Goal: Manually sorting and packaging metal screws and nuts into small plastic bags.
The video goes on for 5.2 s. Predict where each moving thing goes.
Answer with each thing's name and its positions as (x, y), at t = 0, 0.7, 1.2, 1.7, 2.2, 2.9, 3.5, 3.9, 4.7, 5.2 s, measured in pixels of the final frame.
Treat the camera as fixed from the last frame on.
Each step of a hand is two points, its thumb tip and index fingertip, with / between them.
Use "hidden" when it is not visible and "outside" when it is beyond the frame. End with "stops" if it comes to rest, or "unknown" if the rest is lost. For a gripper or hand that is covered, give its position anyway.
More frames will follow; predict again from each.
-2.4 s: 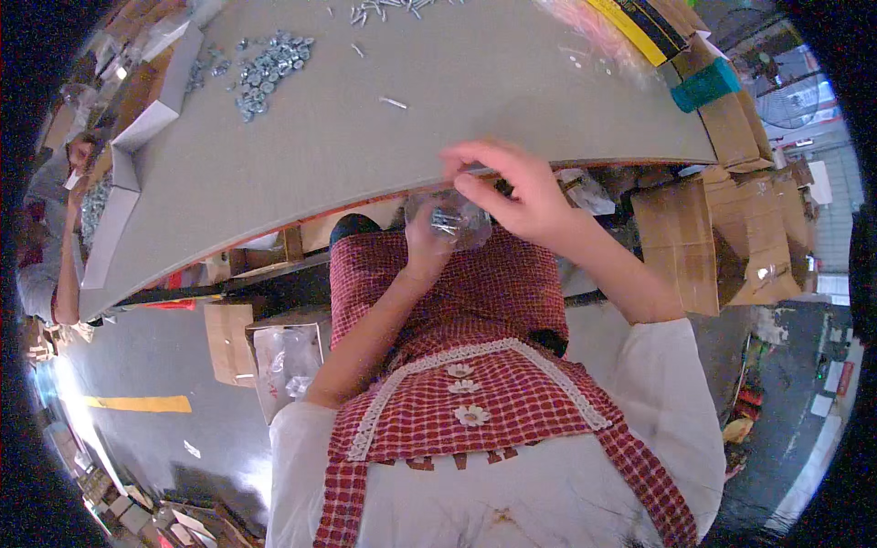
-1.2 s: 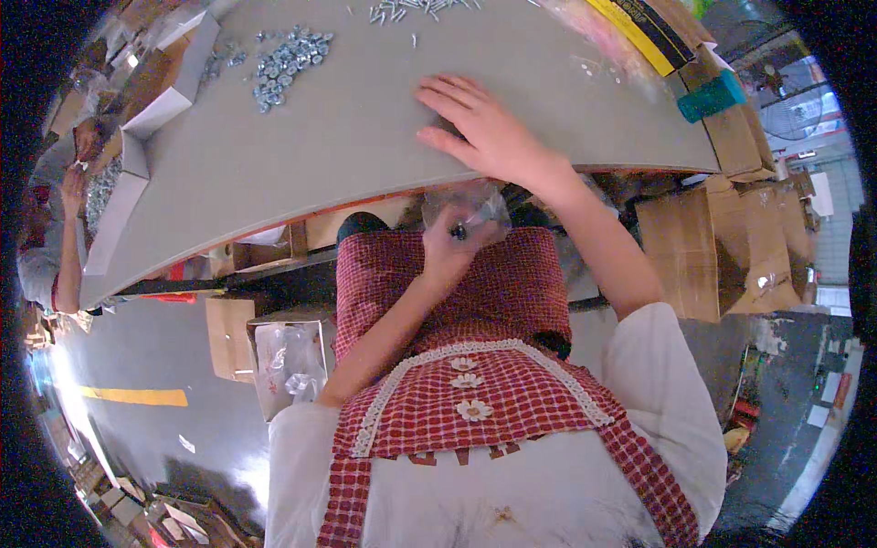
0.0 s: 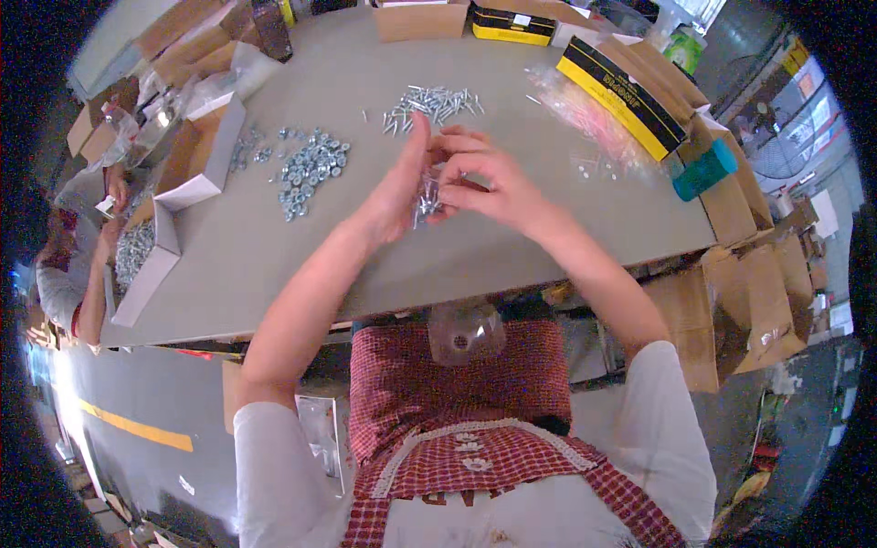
small clear plastic bag: (428, 199) (449, 164) (451, 162) (447, 166) (445, 178) (452, 165) (424, 175) (413, 170) (422, 191) (411, 166)
round silver nut: hidden hidden hidden hidden hidden hidden (466, 141) (462, 148) (453, 162) (454, 172)
left hand: (423, 120)/(469, 157) (439, 182)/(442, 173) (428, 157)/(430, 164) (423, 157)/(427, 159) (434, 167)/(436, 161) (436, 167)/(435, 157) (457, 189)/(450, 179) (447, 161)/(449, 175) stops
right hand: (444, 197)/(442, 179) (466, 162)/(460, 156) (473, 148)/(461, 148) (470, 162)/(454, 162) (455, 174)/(443, 167) (467, 165)/(466, 152) (471, 150)/(468, 133) (455, 169)/(450, 158) (459, 171)/(457, 166) (458, 180)/(455, 175)

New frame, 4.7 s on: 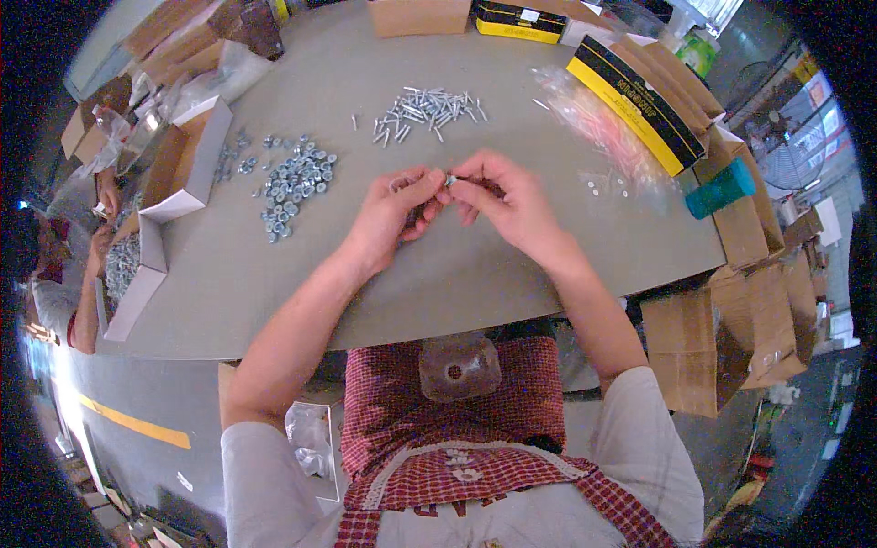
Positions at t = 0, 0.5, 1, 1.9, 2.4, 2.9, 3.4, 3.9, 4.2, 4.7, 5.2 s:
small clear plastic bag: (414, 212) (402, 185) (405, 196) (405, 198) (409, 223) (428, 224) (414, 220) (424, 203) (428, 206) (428, 198) (433, 204)
round silver nut: (449, 179) (450, 191) (451, 188) (453, 181) (454, 177) (454, 177) (453, 173) (451, 169) (437, 197) hidden hidden
left hand: (438, 178)/(440, 195) (441, 178)/(441, 199) (446, 193)/(445, 202) (444, 201)/(433, 209) (435, 177)/(446, 193) (432, 160)/(455, 203) (418, 149)/(451, 208) (451, 233)/(461, 185) (449, 231)/(457, 180) (452, 230)/(463, 185) (440, 237)/(467, 179)
right hand: (455, 191)/(454, 183) (455, 201)/(452, 194) (459, 208)/(452, 194) (451, 217)/(451, 201) (460, 186)/(452, 169) (453, 187)/(452, 169) (445, 206)/(433, 191) (466, 175)/(458, 167) (450, 206)/(441, 184) (448, 206)/(433, 177) (458, 211)/(446, 193)

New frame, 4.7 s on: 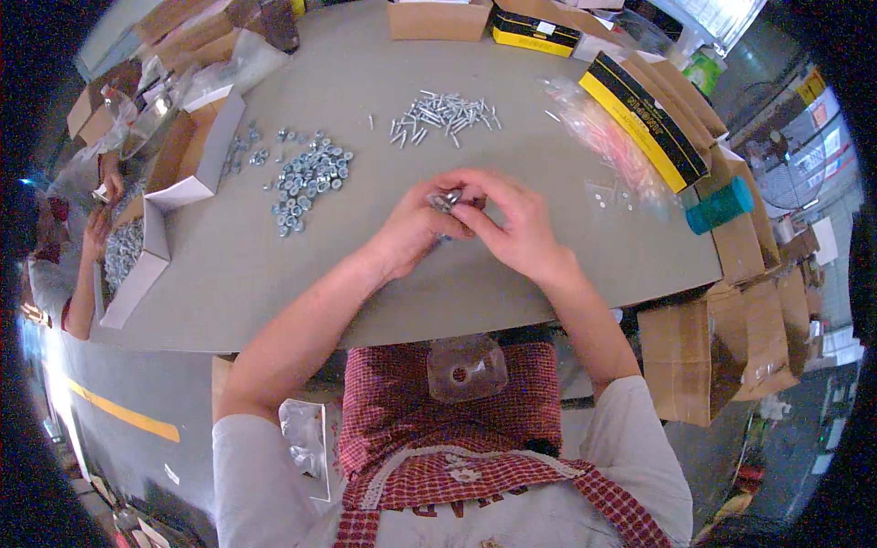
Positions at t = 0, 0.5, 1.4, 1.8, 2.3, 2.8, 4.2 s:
small clear plastic bag: (444, 201) (449, 208) (479, 180) (483, 172) (479, 179) (477, 214) (651, 311)
left hand: (465, 234)/(476, 191) (454, 240)/(481, 185) (474, 209)/(484, 199) (466, 203)/(478, 190) (459, 193)/(468, 193) (455, 193)/(461, 196) (451, 208)/(446, 217)
right hand: (463, 211)/(451, 182) (474, 216)/(464, 198) (507, 174)/(503, 171) (516, 165)/(508, 163) (514, 172)/(506, 165) (498, 182)/(489, 176) (686, 296)/(681, 292)

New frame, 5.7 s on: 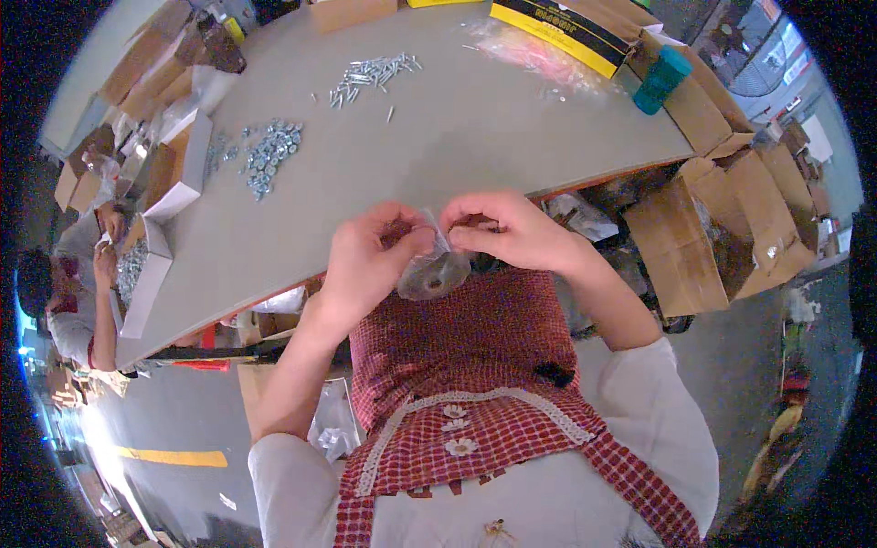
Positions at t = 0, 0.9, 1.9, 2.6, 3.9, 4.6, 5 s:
small clear plastic bag: (433, 238) (418, 232) (407, 223) (409, 235) (385, 216) (326, 289) (303, 320)
left hand: (420, 237)/(420, 228) (414, 244)/(404, 241) (409, 230)/(406, 229) (404, 242)/(401, 235) (348, 198)/(365, 211) (299, 250)/(287, 220) (320, 305)/(295, 300)
right hand: (454, 243)/(445, 234) (435, 256)/(448, 249) (424, 242)/(415, 219) (419, 244)/(408, 221) (412, 235)/(402, 229) (350, 289)/(328, 265) (303, 182)/(285, 143)

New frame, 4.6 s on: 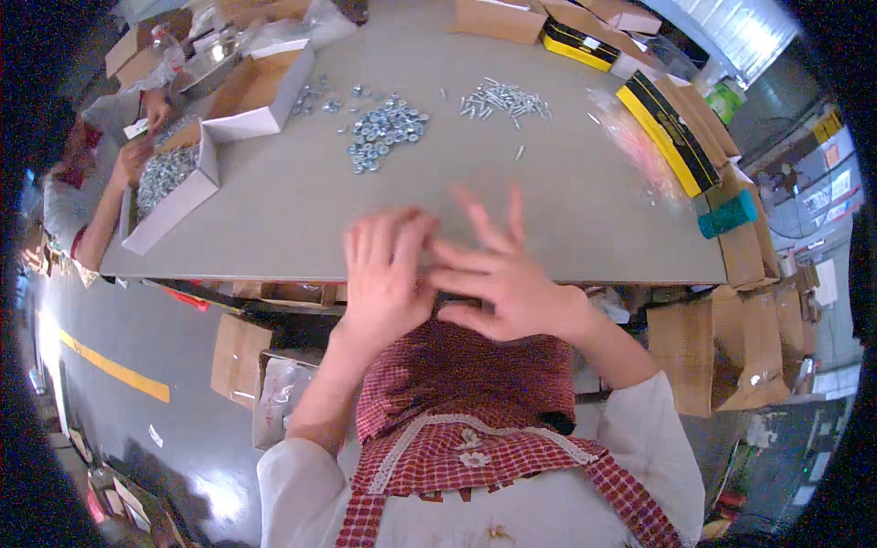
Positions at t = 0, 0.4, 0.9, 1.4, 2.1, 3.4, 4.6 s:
small clear plastic bag: (420, 303) (372, 322) hidden hidden hidden hidden (445, 357)
small bunch of silver nuts: hidden (405, 120) (458, 161) (475, 189) hidden hidden hidden
small bunch of silver screws: hidden hidden hidden hidden (527, 114) (523, 165) hidden
left hand: (405, 252)/(414, 220) (397, 313)/(372, 299) (501, 353)/(484, 328) (527, 348)/(508, 329) (532, 334)/(509, 321) (531, 334)/(514, 321) (429, 321)/(466, 307)
right hand: (449, 314)/(432, 280) (408, 175)/(404, 126) (483, 177)/(474, 139) (484, 193)/(472, 183) (505, 160)/(514, 132) (518, 138)/(499, 158) (469, 354)/(463, 343)

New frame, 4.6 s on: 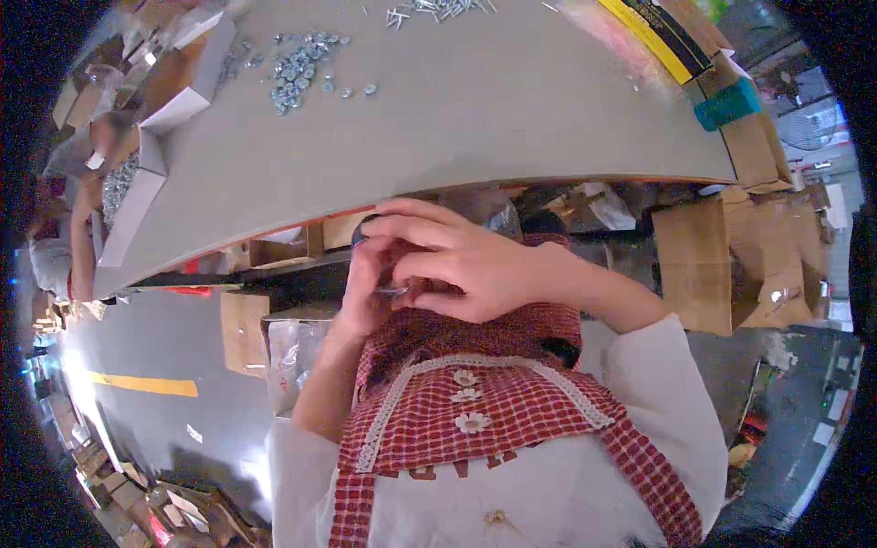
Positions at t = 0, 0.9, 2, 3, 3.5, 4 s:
small clear plastic bag: (393, 288) (493, 192) hidden hidden hidden hidden
small clear plastic bag: hidden hidden hidden (510, 74) (451, 46) (457, 74)
left hand: (362, 250)/(418, 227) (478, 161)/(472, 166) (489, 94)/(487, 100) (489, 80)/(482, 74) (435, 35)/(433, 42) (439, 55)/(431, 47)
right hand: (420, 280)/(408, 269) (502, 173)/(501, 162) (648, 113)/(650, 108) (526, 84)/(528, 80) (463, 47)/(465, 43) (465, 74)/(470, 79)

